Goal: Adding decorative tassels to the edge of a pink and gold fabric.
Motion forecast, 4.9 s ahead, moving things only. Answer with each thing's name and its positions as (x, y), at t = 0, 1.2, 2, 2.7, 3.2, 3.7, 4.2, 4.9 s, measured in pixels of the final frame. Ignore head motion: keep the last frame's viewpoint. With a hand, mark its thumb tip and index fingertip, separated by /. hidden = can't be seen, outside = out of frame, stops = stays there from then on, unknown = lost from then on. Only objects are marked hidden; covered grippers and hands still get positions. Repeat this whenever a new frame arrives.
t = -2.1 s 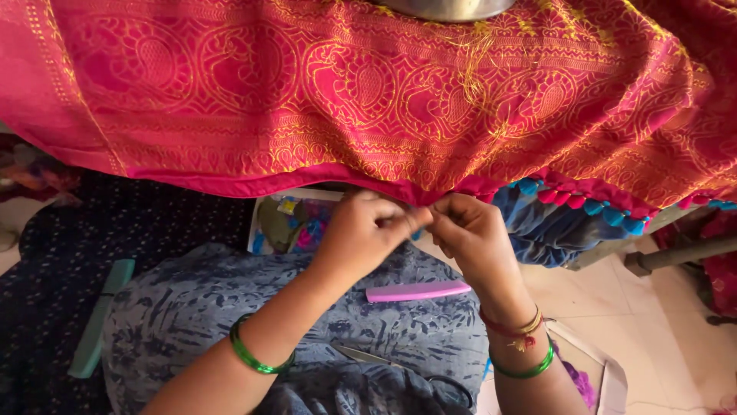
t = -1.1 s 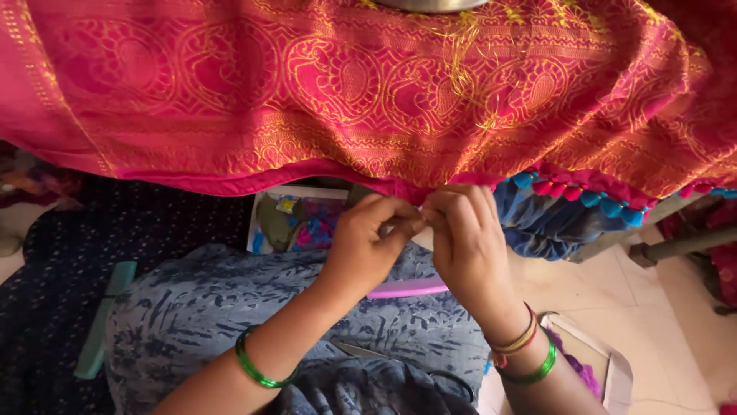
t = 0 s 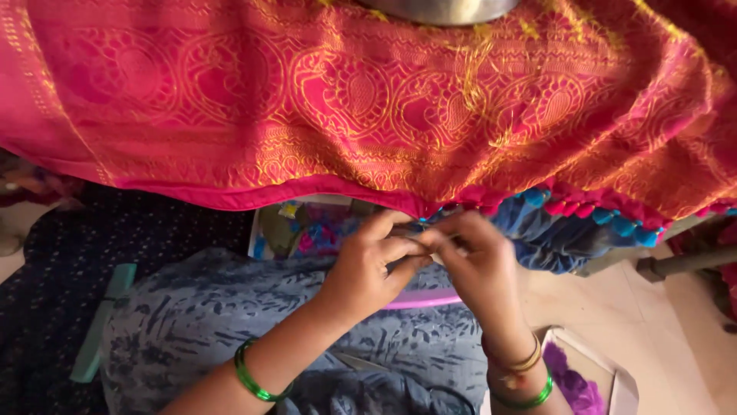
black-handled scissors: (366, 364) (366, 364) (366, 364) (366, 364) (366, 364) (366, 364) (503, 392) (504, 325)
short blue thread bundle with needle: hidden hidden (420, 247) (437, 245) (424, 238) (424, 249) hidden hidden
left hand: (422, 259)/(421, 250) (403, 218)/(400, 219) (408, 226)/(404, 227) (419, 232)/(412, 227) (401, 238)/(394, 237) (406, 227)/(401, 225) (395, 220)/(390, 223) (388, 200)/(385, 194)
right hand: (433, 232)/(439, 230) (457, 236)/(442, 225) (426, 232)/(418, 216) (456, 232)/(457, 228) (436, 255)/(435, 254) outside/(446, 413) outside (521, 367)/(538, 359)

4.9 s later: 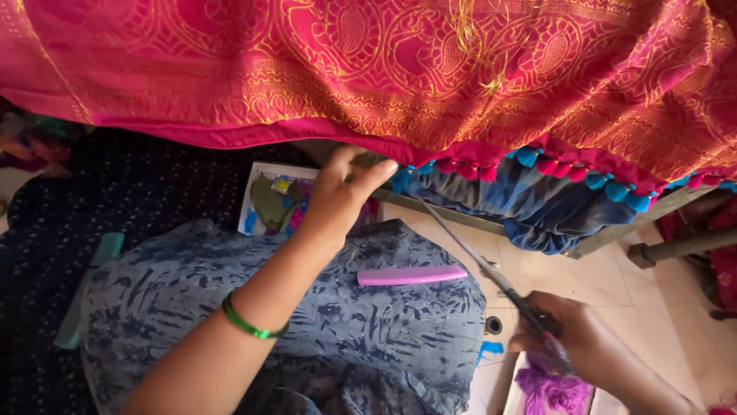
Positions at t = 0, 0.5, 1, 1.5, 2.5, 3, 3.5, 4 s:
black-handled scissors: (500, 281) (512, 237) (463, 202) (472, 256) (397, 327) stops
short blue thread bundle with needle: hidden (405, 198) (406, 203) (403, 223) (399, 258) (409, 269) stops
cardboard tray of purple thread: (558, 388) (558, 388) (558, 388) (558, 388) (558, 388) (558, 388) (558, 388) (577, 337)
left hand: (386, 167)/(382, 161) (408, 187)/(415, 189) (406, 192)/(417, 197) (377, 200)/(383, 200) (378, 190)/(371, 144) (420, 150)/(424, 152) (408, 164)/(411, 147) (313, 228)/(325, 227)
right hand: (512, 341)/(529, 334) (530, 308)/(563, 275) (482, 271)/(514, 224) (492, 311)/(522, 290) (419, 273)/(421, 264) (492, 314)/(496, 309) (508, 315)/(508, 314) (491, 318)/(489, 313)

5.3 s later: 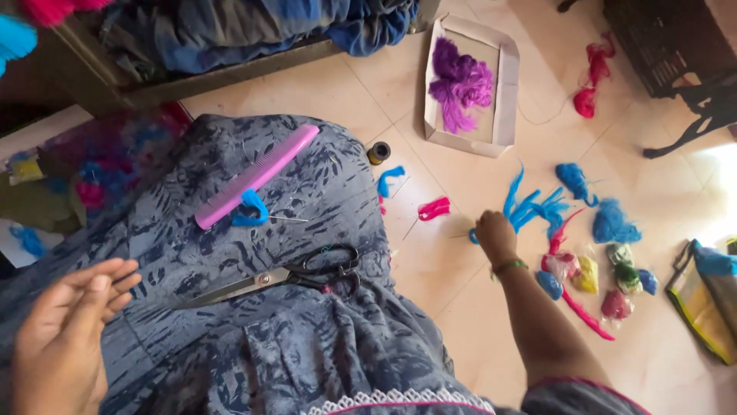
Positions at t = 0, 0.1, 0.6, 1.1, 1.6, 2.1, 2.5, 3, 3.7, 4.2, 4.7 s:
pink-purple plastic comb: (257, 176) (257, 176) (257, 176) (257, 176) (257, 176) (257, 176) (257, 176) (260, 215) (314, 191) (364, 133) (352, 156)
short blue thread bundle with needle: (251, 211) (251, 211) (251, 211) (251, 211) (251, 211) (292, 204) (394, 241) stops
long blue thread bundle with needle: (476, 235) (469, 236) (417, 248) (208, 293) outside hidden hidden (333, 124) (277, 209) (271, 209) (271, 207)
left hand: (102, 280)/(116, 268) (114, 275)/(128, 263) (156, 258)/(168, 252) (235, 306)/(227, 298) (173, 296)/(175, 277) outside outside (347, 108)/(346, 93) (240, 266)/(248, 266) stops
right hand: (473, 220)/(478, 224) (464, 231)/(465, 228) (513, 191)/(513, 182) (370, 176)/(365, 178) (182, 256)/(179, 247) (321, 211)/(320, 210) (406, 217)/(409, 208) (270, 218)/(250, 203) (363, 179)/(361, 173) (374, 163)/(379, 165) (363, 196)/(358, 179)

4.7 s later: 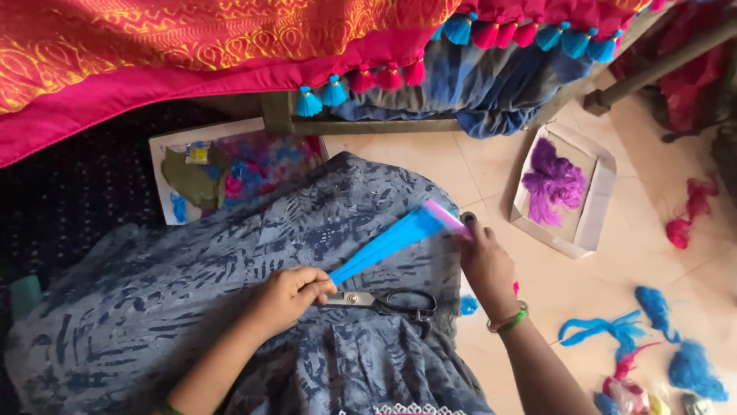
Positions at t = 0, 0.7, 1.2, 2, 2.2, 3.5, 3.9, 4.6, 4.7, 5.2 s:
pink-purple plastic comb: (449, 221) (478, 196) (460, 203) (425, 197) (473, 191) (435, 211) (351, 268) (364, 258) (405, 227) (396, 227)
long blue thread bundle with needle: (386, 244) (381, 244) (376, 246) (372, 243) (373, 245) (369, 246) (369, 246) (365, 243) (363, 248) (362, 250)
left hand: (326, 287)/(330, 290) (315, 286)/(320, 289) (310, 291)/(315, 293) (312, 294)/(315, 298) (304, 293)/(309, 298) (298, 295)/(305, 297) (297, 294)/(303, 296) (291, 295)/(297, 297) stops
right hand: (448, 259)/(447, 242) (469, 229)/(474, 231) (454, 238)/(460, 217) (443, 232)/(448, 226) (464, 227)/(466, 226) (455, 246)/(455, 234) (413, 286)/(403, 266) (423, 275)/(418, 264) (436, 267)/(431, 255) (443, 251)/(447, 245)

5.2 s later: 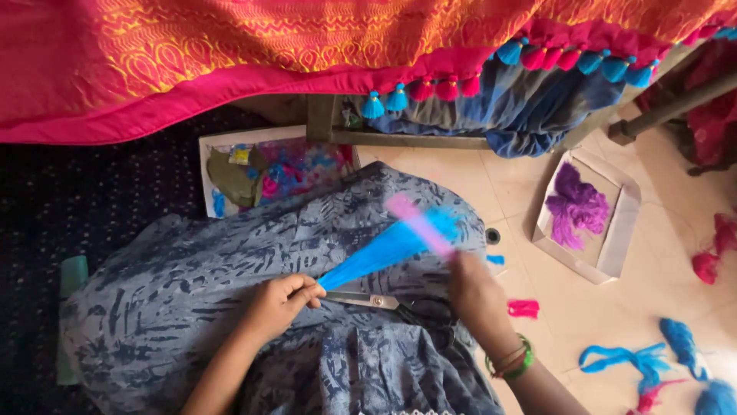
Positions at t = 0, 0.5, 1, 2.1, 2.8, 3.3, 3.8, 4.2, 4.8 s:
pink-purple plastic comb: (423, 227) (441, 229) (385, 298) (313, 316) stops
long blue thread bundle with needle: (386, 248) (385, 248) (254, 185) (488, 202) (349, 186) hidden hidden hidden (333, 176)
left hand: (314, 287)/(320, 290) (308, 286)/(315, 289) (244, 211)/(246, 210) (305, 140)/(315, 138) (333, 157)/(347, 159) (332, 160)/(345, 170) (335, 148)/(358, 172) (357, 153)/(368, 156) (334, 135)/(362, 147)
right hand: (467, 255)/(471, 249) (473, 270)/(471, 257) (444, 277)/(442, 261) (389, 166)/(387, 159) (365, 163)/(358, 164) (358, 170)/(353, 172) (342, 168)/(342, 167) (368, 133)/(366, 116) (393, 103)/(406, 100)

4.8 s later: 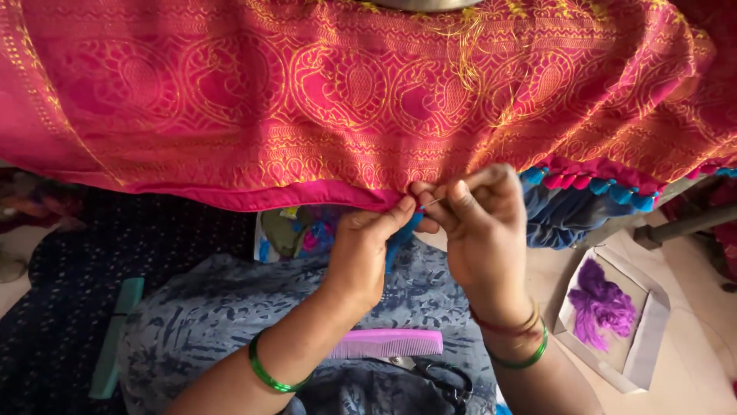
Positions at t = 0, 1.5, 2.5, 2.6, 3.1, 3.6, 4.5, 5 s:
pink-purple plastic comb: (382, 342) (382, 342) (382, 342) (382, 342) (403, 291) (460, 284) (469, 258) (437, 319)
long blue thread bundle with needle: (402, 234) (428, 282) (395, 240) (409, 240) (393, 225) (395, 231) (393, 226) (387, 241)
left hand: (406, 203)/(425, 214) (410, 223)/(412, 209) (406, 203)/(405, 196) (412, 204)/(413, 187) (421, 193)/(423, 199) (410, 193)/(416, 196) (409, 193)/(413, 206) (409, 195)/(415, 205)
right hand: (456, 187)/(467, 186) (469, 388)/(455, 389) (409, 235)/(419, 216) (415, 279)/(419, 265) (417, 293)/(421, 289) (481, 293)/(453, 272) (475, 259)/(447, 249) (444, 321)/(419, 307)

